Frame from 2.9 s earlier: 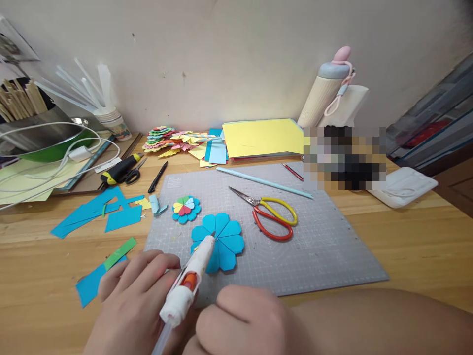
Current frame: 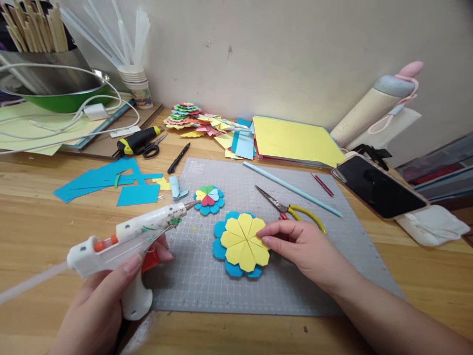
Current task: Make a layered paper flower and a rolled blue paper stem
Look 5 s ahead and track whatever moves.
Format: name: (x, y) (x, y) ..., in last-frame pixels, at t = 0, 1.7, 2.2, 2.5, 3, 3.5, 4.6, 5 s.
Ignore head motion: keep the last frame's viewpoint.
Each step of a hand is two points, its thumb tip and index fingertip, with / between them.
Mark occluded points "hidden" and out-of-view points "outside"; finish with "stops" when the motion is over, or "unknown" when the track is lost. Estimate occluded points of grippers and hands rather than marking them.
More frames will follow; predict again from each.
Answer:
white hot glue gun: (124, 245) hidden hidden (151, 254) (157, 254) stops
right hand: (261, 239)/(256, 239) (245, 261)/(248, 200) (240, 266)/(246, 203) (247, 263)/(252, 205) (245, 263)/(264, 196) (257, 266)/(258, 205) (254, 268)/(258, 204) (258, 248)/(264, 194)

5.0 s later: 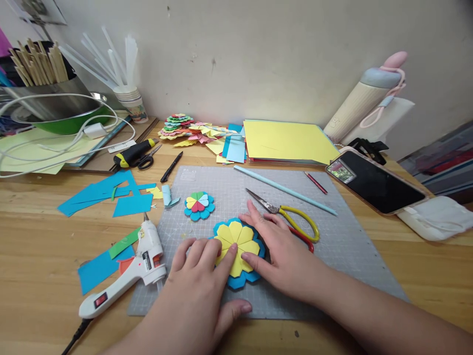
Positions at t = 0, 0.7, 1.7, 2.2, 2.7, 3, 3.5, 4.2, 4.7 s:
white hot glue gun: (145, 261) (145, 261) (147, 257) (142, 254) (104, 255) (69, 256) (170, 285) (189, 266) (188, 264)
small blue paper flower: (200, 210) (200, 210) (200, 210) (200, 210) (200, 210) (196, 207) (226, 188) (291, 196) (291, 196)
tiny multicolored paper flower: (197, 202) (197, 202) (197, 202) (197, 202) (206, 186) (210, 184) (215, 181) stops
left hand: (245, 297)/(241, 251) (244, 299)/(238, 253) (138, 267)/(132, 252) (127, 277)/(121, 262) unknown
right hand: (245, 252)/(247, 198) (242, 273)/(238, 207) (266, 224)/(261, 198) (232, 228)/(220, 220) (204, 197)/(198, 176) (199, 210)/(201, 191) (227, 184)/(235, 180) (295, 192)/(299, 192) (296, 191)/(300, 191)

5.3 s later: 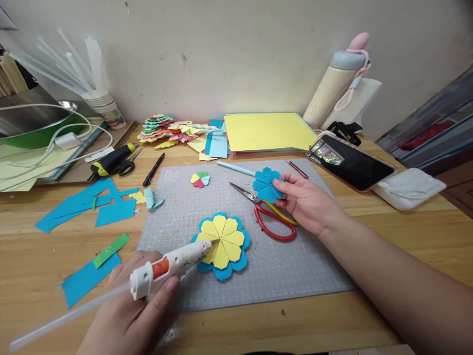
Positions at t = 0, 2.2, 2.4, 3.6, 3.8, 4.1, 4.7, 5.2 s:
white hot glue gun: (170, 268) hidden (110, 227) hidden hidden (161, 233) (160, 211) (160, 211)
small blue paper flower: (268, 185) (231, 231) (223, 243) (217, 237) stops
right hand: (272, 180)/(278, 180) (238, 220)/(243, 214) (228, 229)/(231, 223) (226, 258)/(210, 216) (224, 261)/(208, 216) (223, 261)/(209, 217) (224, 261)/(211, 217) (224, 259)/(217, 202)

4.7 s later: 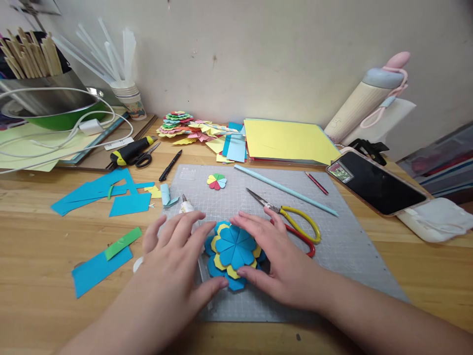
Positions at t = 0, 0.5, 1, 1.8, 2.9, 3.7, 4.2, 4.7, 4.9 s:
white hot glue gun: (186, 208) (186, 208) (186, 208) (186, 208) (186, 208) (186, 208) (186, 208) (181, 239) (181, 238)
left hand: (224, 272)/(217, 228) (233, 273)/(222, 228) (229, 263)/(235, 244) (223, 256)/(236, 242) (223, 259)/(237, 243) (218, 249)/(222, 247) (179, 247)/(173, 230) (175, 259)/(165, 236) (181, 253)/(174, 233)
right hand: (241, 270)/(232, 222) (240, 268)/(240, 208) (239, 266)/(237, 209) (255, 245)/(248, 209) (250, 263)/(235, 258) (249, 265)/(238, 262) (245, 274)/(239, 271) (236, 205)/(228, 198) (214, 184)/(213, 177)

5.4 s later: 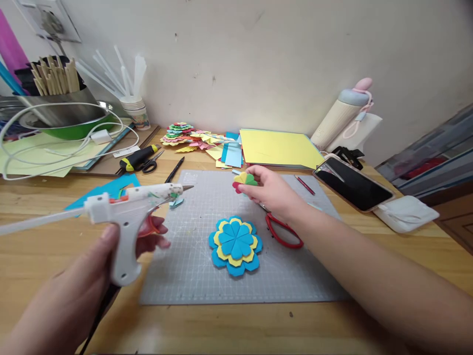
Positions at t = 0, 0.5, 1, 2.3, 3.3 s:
white hot glue gun: (133, 212) (191, 250) (194, 250) (198, 246) (192, 248)
tiny multicolored paper flower: (245, 181) (281, 203) stops
left hand: (117, 222)/(155, 221) (195, 266)/(187, 310) (192, 258)/(199, 293) (199, 257)/(177, 320) (190, 259)/(177, 306)
right hand: (235, 187)/(241, 181) (273, 202)/(278, 197) (272, 204)/(277, 200) stops

